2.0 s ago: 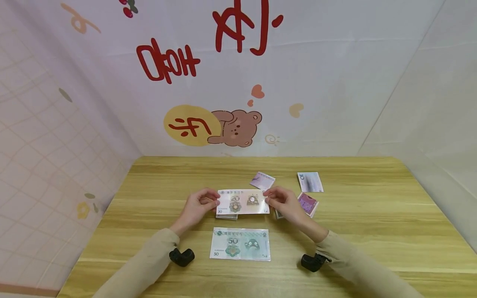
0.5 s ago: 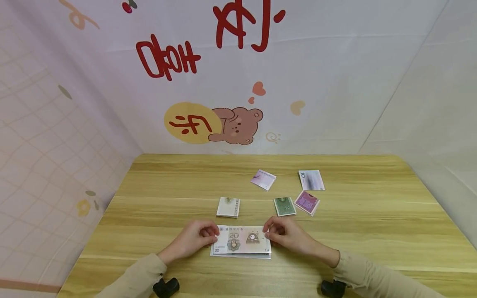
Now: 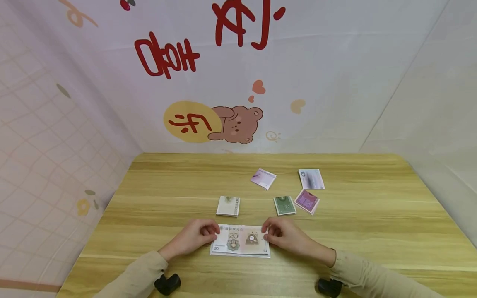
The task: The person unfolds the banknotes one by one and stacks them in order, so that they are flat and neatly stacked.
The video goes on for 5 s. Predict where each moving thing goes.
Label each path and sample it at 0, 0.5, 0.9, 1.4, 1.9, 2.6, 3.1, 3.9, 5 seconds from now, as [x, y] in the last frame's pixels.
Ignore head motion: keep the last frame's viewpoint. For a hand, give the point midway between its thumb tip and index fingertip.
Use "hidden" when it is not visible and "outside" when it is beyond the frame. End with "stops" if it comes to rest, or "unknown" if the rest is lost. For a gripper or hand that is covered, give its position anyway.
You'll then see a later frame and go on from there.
left hand: [218, 238] [217, 238] [217, 239] [217, 240] [222, 233] [239, 226] [248, 220] [265, 214] [297, 183]
right hand: [264, 237] [263, 238] [263, 239] [263, 240] [266, 235] [279, 223] [295, 215] [320, 194] [319, 185]

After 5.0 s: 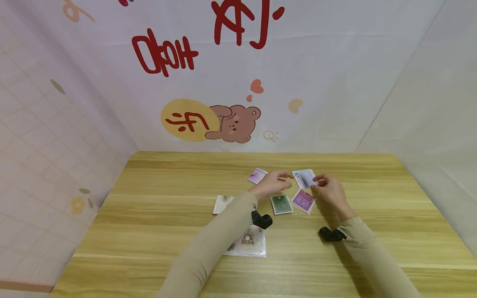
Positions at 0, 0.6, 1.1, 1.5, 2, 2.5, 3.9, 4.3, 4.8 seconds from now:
blue 10 banknote: [305, 178] [306, 177] [307, 178] [305, 179] [305, 181] [308, 184] [300, 186] [296, 189] [290, 193]
folded magenta banknote: [303, 200] [303, 200] [304, 203] [306, 206] [307, 208] [307, 213] stops
left hand: [294, 182] [303, 176] [303, 177] [301, 178] [303, 178] [309, 183] [283, 179] [276, 185] [268, 189]

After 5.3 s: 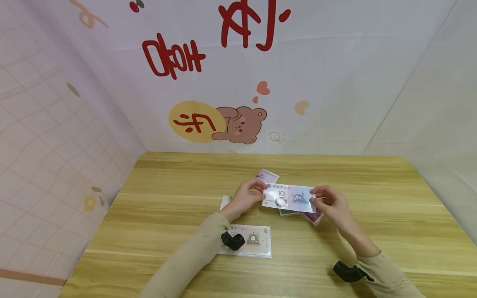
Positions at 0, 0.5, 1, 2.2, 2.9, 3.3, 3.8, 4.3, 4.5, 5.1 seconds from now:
blue 10 banknote: [288, 197] [280, 205] [269, 211] [242, 239] stops
left hand: [267, 194] [258, 201] [246, 207] [221, 237] [221, 238] [221, 238] [222, 235] [226, 225] [232, 221] [243, 202]
right hand: [313, 198] [303, 205] [291, 212] [265, 237] [262, 239] [263, 239] [263, 240] [263, 232] [266, 227] [277, 207]

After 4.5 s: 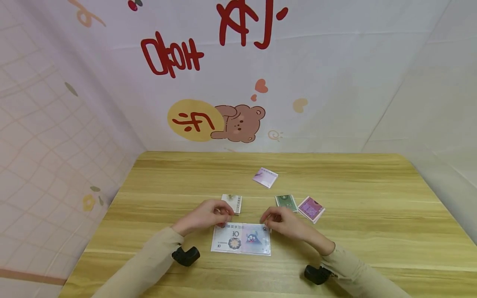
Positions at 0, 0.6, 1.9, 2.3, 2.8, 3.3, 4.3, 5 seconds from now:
light purple 5 banknote: [265, 177] [265, 177] [264, 176] [265, 180] [263, 178] [262, 184] [266, 191] [263, 193]
left hand: [232, 219] [242, 200] [258, 173] [260, 178] [257, 176] [256, 183] [266, 188] [258, 188]
right hand: [265, 224] [276, 205] [275, 181] [275, 183] [274, 180] [275, 183] [269, 189] [270, 193]

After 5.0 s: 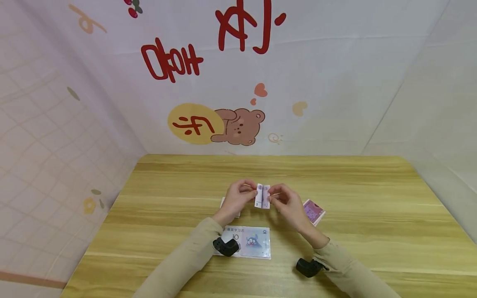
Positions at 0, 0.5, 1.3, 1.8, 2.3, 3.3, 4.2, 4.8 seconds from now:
light purple 5 banknote: [262, 196] [261, 198] [260, 205] [257, 212] [251, 222] [241, 239] stops
left hand: [258, 191] [247, 192] [239, 202] [235, 207] [229, 217] [220, 234] [221, 236] [221, 223]
right hand: [270, 196] [277, 198] [282, 204] [280, 213] [274, 224] [263, 239] [263, 240] [260, 228]

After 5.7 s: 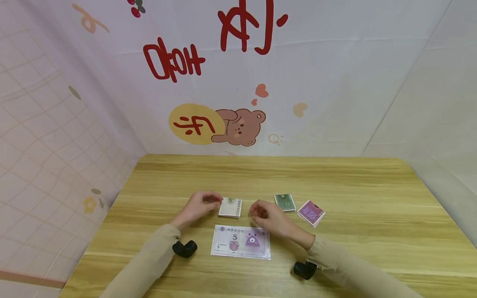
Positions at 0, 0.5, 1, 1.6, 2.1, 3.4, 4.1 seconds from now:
pale olive 1 banknote: [230, 207] [230, 208] [230, 209] [231, 211] [234, 211] [249, 196] [250, 196]
left hand: [221, 204] [224, 201] [228, 202] [230, 206] [232, 203] [243, 199] [252, 198]
right hand: [252, 218] [242, 210] [239, 211] [240, 210] [244, 209] [260, 199] [254, 200]

